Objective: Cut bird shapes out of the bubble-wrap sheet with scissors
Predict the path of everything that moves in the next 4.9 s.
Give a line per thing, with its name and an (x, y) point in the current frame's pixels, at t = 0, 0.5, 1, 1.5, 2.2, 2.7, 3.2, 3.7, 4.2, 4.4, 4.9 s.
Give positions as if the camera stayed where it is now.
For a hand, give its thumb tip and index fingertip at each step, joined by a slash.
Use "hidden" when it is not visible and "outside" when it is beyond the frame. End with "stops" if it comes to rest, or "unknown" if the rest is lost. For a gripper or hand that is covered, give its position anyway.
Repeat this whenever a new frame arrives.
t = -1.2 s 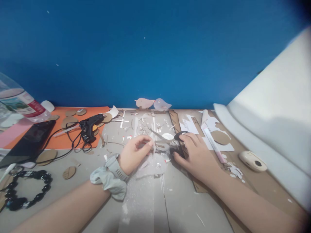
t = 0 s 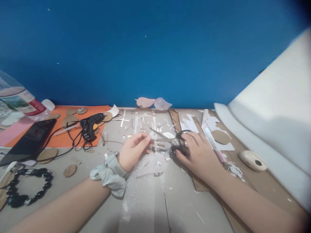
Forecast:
left hand: (152, 136)/(152, 141) (155, 141)/(153, 142) (155, 142)/(153, 141) (155, 142)/(153, 142) (155, 141)/(152, 140) (155, 142)/(153, 141) stops

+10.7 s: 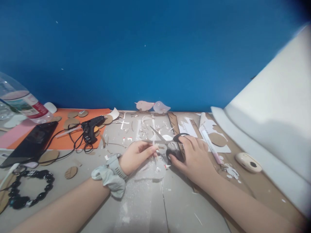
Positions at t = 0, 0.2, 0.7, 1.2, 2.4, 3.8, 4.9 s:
small notched cardboard cutout: (158, 149) (157, 149) (158, 148) (157, 147) (155, 146) stops
left hand: (157, 146)/(158, 154) (158, 145)/(156, 152) (157, 144)/(154, 150) (155, 143)/(152, 149) (155, 141)/(153, 145) (150, 138)/(149, 137) (152, 139)/(149, 140)

